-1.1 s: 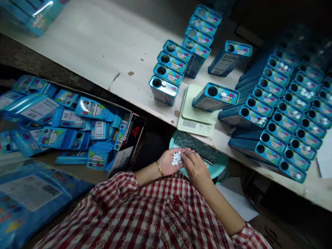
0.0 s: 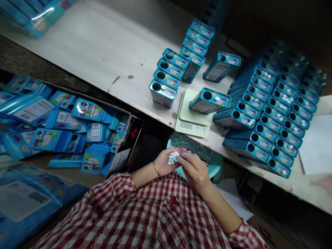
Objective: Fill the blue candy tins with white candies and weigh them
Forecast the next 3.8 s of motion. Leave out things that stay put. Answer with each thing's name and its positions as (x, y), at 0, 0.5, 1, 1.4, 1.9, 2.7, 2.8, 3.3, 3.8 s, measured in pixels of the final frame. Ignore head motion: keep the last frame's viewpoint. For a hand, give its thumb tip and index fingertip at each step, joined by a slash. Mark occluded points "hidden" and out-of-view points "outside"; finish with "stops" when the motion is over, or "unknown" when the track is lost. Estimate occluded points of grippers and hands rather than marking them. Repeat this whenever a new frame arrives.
blue candy tin: (211, 101) (211, 101) (199, 163) (213, 183) (209, 183) (226, 133) (225, 114) (202, 102) (202, 102)
handful of white candies: (173, 158) (172, 157) (179, 153) (187, 165) (187, 165) (176, 160) (175, 162) (168, 165) hidden
left hand: (178, 149)/(184, 150) (174, 147)/(181, 149) (182, 143)/(189, 144) (191, 157)/(194, 160) (191, 157)/(194, 159) (180, 153)/(184, 155) (177, 154)/(181, 155) (171, 156)/(175, 159) (186, 152)/(186, 147)
right hand: (182, 164)/(176, 156) (207, 114)/(228, 97) (210, 170)/(209, 158) (205, 190)/(198, 179) (213, 191)/(209, 179) (222, 143)/(240, 130) (221, 123)/(238, 112) (195, 159)/(197, 150) (194, 194)/(191, 189)

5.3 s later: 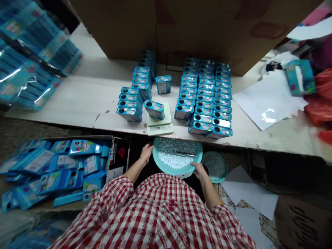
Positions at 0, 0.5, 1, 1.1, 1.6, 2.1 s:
teal basin of white candies: (176, 155) (206, 178) (286, 152) (280, 131) (270, 120) (270, 120)
left hand: (155, 145)/(154, 142) (179, 161)/(181, 157) (180, 151)/(181, 148) (172, 151)/(172, 149) (152, 163)/(154, 159) (80, 162)/(91, 162)
right hand: (191, 163)/(192, 162) (223, 215)/(222, 211) (284, 183)/(278, 169) (277, 158)/(272, 151) (221, 165)/(218, 163) (186, 134)/(190, 133)

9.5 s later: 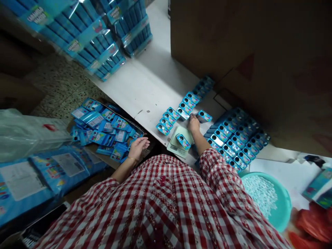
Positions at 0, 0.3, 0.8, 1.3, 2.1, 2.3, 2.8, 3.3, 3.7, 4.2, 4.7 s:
handful of white candies: hidden hidden hidden hidden (248, 202) (246, 183) (172, 157) (161, 147) (159, 150) (163, 150) (164, 158)
left hand: (148, 139)/(148, 139) (148, 137)/(147, 137) (159, 138)/(158, 138) (167, 143)/(167, 142) (176, 152)/(178, 155) (189, 153)/(196, 160) (180, 152)/(181, 154) (164, 142)/(166, 142) (163, 144)/(164, 146) (167, 145)/(171, 145) (170, 152)/(174, 153)
right hand: (191, 119)/(190, 114) (196, 110)/(195, 107) (188, 130)/(187, 129) (238, 176)/(241, 172) (255, 189)/(253, 187) (242, 182)/(243, 179) (174, 164)/(170, 161) (185, 151)/(181, 147) (180, 157)/(177, 156) (178, 148)/(175, 143) (167, 163)/(165, 157)

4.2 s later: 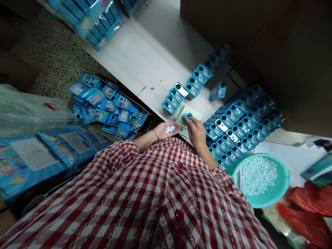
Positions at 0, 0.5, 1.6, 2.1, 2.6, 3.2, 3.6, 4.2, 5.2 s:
blue candy tin: (188, 118) (188, 118) (188, 118) (188, 118) (188, 118) (188, 118) (188, 118) (194, 114) (227, 71)
handful of white candies: (170, 129) (170, 137) (173, 135) (170, 139) (173, 137) (172, 134) (170, 134) (169, 130) (165, 126)
left hand: (173, 124)/(178, 124) (176, 131)/(181, 133) (177, 131)/(182, 132) (175, 133)/(178, 134) (177, 133)/(181, 134) (176, 130)/(181, 131) (173, 129)/(179, 129) (173, 123)/(174, 126) (168, 121)/(170, 123)
right hand: (186, 126)/(183, 121) (173, 141)/(171, 136) (190, 119)/(187, 116) (173, 141)/(170, 138) (182, 135)/(179, 134) (199, 121)/(197, 119) (207, 131)/(205, 129) (196, 117)/(200, 108) (219, 95)/(225, 87)

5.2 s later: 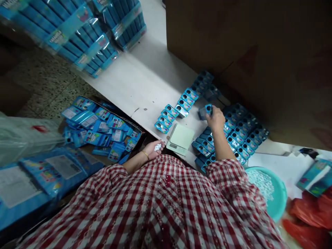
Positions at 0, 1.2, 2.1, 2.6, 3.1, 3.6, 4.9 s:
blue candy tin: (206, 111) (183, 137) stops
handful of white candies: (158, 147) (155, 157) (156, 159) (154, 158) (159, 156) stops
left hand: (161, 141)/(162, 144) (161, 149)/(165, 148) (162, 154)/(160, 156) (160, 152)/(158, 155) (163, 151)/(167, 153) (164, 148)/(170, 150) (165, 150)/(168, 153)
right hand: (205, 115)/(210, 108) (159, 158)/(156, 156) (156, 165)/(153, 164) (155, 164)/(151, 162) (180, 139)/(177, 136) (161, 160)/(159, 157) (170, 162)/(166, 156)

